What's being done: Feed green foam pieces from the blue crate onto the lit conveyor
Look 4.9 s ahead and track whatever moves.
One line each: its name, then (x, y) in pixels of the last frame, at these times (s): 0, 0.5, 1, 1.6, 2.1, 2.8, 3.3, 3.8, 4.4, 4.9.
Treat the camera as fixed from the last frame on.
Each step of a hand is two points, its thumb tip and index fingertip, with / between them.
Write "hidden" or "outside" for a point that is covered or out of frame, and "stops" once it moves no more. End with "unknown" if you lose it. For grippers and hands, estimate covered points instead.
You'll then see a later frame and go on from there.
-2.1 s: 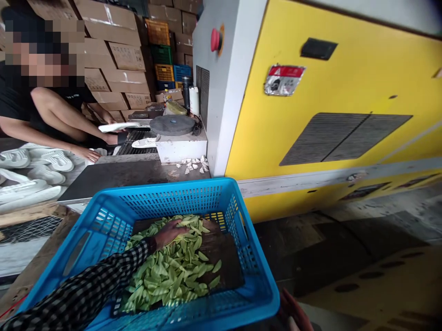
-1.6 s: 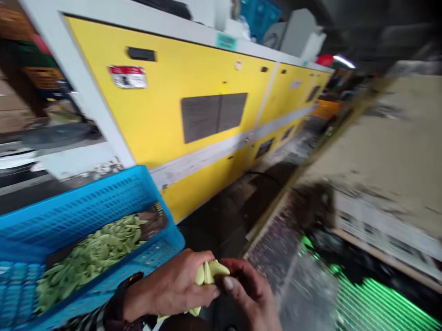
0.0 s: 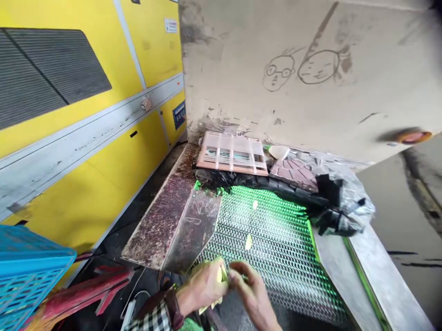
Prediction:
handful of green foam pieces: (220, 280) (244, 279) (246, 267) (241, 270) (232, 275) (222, 273) (212, 269) (244, 258) (245, 251) (255, 267)
green foam piece: hidden hidden hidden (243, 254) (245, 229) (245, 229) hidden hidden hidden hidden
green foam piece: hidden hidden hidden (252, 247) (265, 236) (251, 209) (267, 198) (267, 198) hidden hidden
left hand: (228, 283)/(221, 278) (255, 262)/(245, 267) (254, 254)/(247, 259) (249, 254)/(241, 259) (240, 257)/(233, 263) (231, 258)/(224, 266) (220, 249)/(216, 259) (245, 244)/(248, 245) (250, 244)/(247, 242) (263, 255)/(257, 255)
right hand: (236, 272)/(234, 269) (267, 253)/(262, 255) (255, 264)/(255, 271) (262, 250)/(259, 247) (269, 239)/(264, 237) (251, 207)/(252, 210) (252, 216)/(251, 221) (253, 254)/(248, 250) (271, 252)/(265, 253) (268, 252)/(266, 255)

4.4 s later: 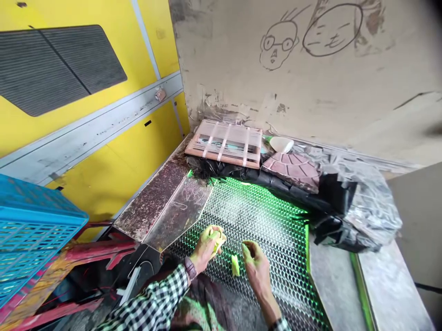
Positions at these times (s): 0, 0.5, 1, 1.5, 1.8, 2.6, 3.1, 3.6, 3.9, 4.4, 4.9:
handful of green foam pieces: (217, 240) (223, 257) (228, 250) (224, 247) (223, 252) (215, 249) (214, 248) (215, 247) (215, 245) (216, 244) (212, 251)
green foam piece: hidden (239, 243) (236, 250) (251, 241) (254, 227) (254, 227) hidden hidden hidden hidden hidden
green foam piece: hidden hidden hidden (235, 241) (240, 227) (240, 227) hidden hidden hidden hidden hidden
green foam piece: hidden hidden hidden hidden hidden hidden (225, 246) (226, 214) (226, 214) (226, 214) hidden
green foam piece: hidden hidden hidden hidden hidden hidden hidden (209, 246) (215, 245) (216, 213) (216, 213)
left hand: (222, 234)/(222, 232) (232, 246)/(230, 246) (237, 248)/(230, 254) (230, 240)/(226, 248) (226, 238)/(226, 247) (221, 235)/(219, 244) (219, 229)/(222, 237) (222, 236)/(222, 243) (218, 240)/(218, 247) (224, 234)/(226, 241) (217, 243)/(217, 242)
right hand: (242, 245)/(240, 246) (243, 246)/(242, 249) (236, 252)/(234, 253) (251, 245)/(250, 246) (227, 251)/(229, 257) (237, 248)/(235, 247) (233, 241)/(235, 246) (225, 244)/(227, 252) (231, 242)/(234, 240) (233, 243)/(232, 236) (235, 210)/(234, 211)

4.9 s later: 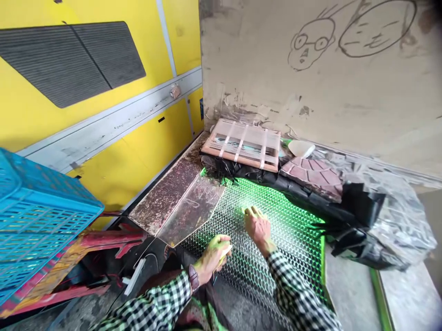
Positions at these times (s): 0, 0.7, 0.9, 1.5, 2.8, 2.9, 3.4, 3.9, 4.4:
handful of green foam pieces: (224, 252) (226, 241) (231, 245) (231, 248) (231, 241) (232, 241) (231, 245) (232, 245) (224, 257)
green foam piece: hidden hidden hidden (251, 250) (267, 196) (267, 196) hidden hidden hidden
green foam piece: hidden hidden hidden hidden hidden hidden (236, 232) (246, 217) (246, 217)
green foam piece: hidden hidden hidden hidden hidden hidden (259, 246) (264, 223) (264, 223)
left hand: (231, 245)/(230, 243) (232, 235)/(229, 235) (243, 246)/(237, 244) (239, 247)/(239, 244) (236, 240)/(238, 233) (236, 241)/(238, 232) (240, 251)/(239, 230) (244, 243)/(246, 246) (230, 228)/(236, 234)
right hand: (248, 213)/(246, 214) (253, 243)/(252, 247) (250, 248)/(248, 248) (254, 244)/(254, 247) (238, 249)/(237, 248) (239, 250)/(238, 249) (265, 249)/(262, 245) (234, 259)/(231, 255) (256, 248)/(255, 251)

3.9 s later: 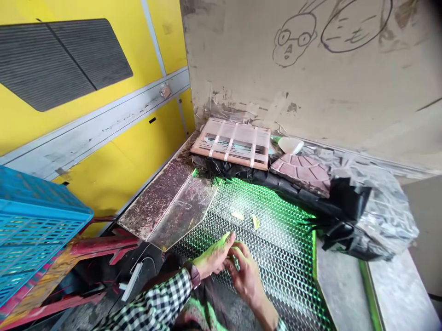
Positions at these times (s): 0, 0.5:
handful of green foam pieces: (224, 245) (216, 258)
left hand: (236, 243)/(238, 245) (222, 228)/(229, 234)
right hand: (226, 259)/(223, 255) (248, 246)/(248, 250)

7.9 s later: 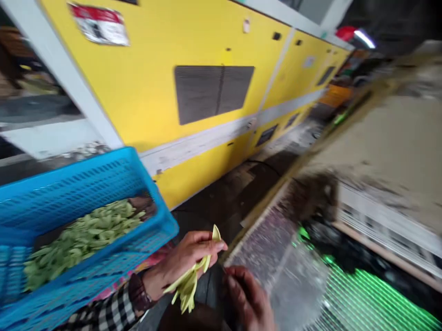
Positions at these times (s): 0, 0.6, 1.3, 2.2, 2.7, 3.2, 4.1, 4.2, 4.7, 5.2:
handful of green foam pieces: (190, 279) outside outside (341, 329) (343, 330) outside (343, 309) stops
green foam piece: hidden hidden hidden (365, 318) outside outside hidden hidden hidden hidden
green foam piece: hidden hidden hidden hidden hidden hidden (357, 315) (357, 315) (388, 324) (415, 318)
left hand: (224, 243)/(222, 252) outside outside (337, 289)/(332, 296) (339, 289)/(334, 296) (351, 292)/(343, 298) (321, 270)/(317, 274) (320, 272)/(315, 273) (324, 275)/(322, 271) (312, 307)/(322, 279)
right hand: (247, 280)/(236, 275) outside outside (366, 323)/(354, 327) outside/(351, 329) (354, 314)/(337, 317) outside outside/(354, 323) (381, 318)/(376, 324) (320, 298)/(314, 289)

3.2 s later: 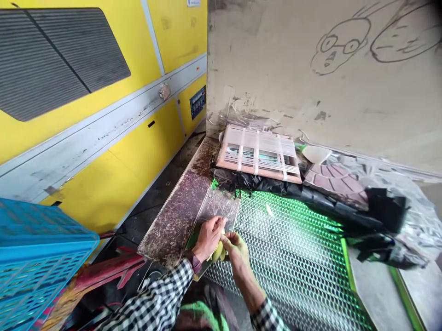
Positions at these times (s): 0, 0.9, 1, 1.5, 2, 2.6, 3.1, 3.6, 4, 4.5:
handful of green foam pieces: (218, 251) (212, 234) stops
green foam piece: hidden (235, 230) (235, 230) (257, 223) (269, 210) hidden hidden hidden hidden hidden
green foam piece: hidden hidden hidden hidden hidden (219, 240) (274, 270) (309, 243) stops
green foam piece: hidden hidden hidden hidden hidden hidden hidden hidden (263, 233) (277, 225)
left hand: (224, 217)/(228, 223) (214, 210)/(216, 214) (215, 211)/(216, 214) (211, 214)/(215, 210) (212, 242)/(216, 217) (218, 240)/(223, 232) (258, 257)/(255, 261) (212, 233)/(218, 224) (209, 235)/(215, 226) (214, 227)/(216, 221)
right hand: (221, 233)/(223, 240) (257, 250)/(256, 246) (244, 240)/(243, 235) (260, 220)/(260, 225) (213, 233)/(213, 227) (226, 237)/(229, 243) (285, 262)/(285, 267) (250, 238)/(247, 227) (269, 234)/(266, 236) (231, 237)/(227, 230)

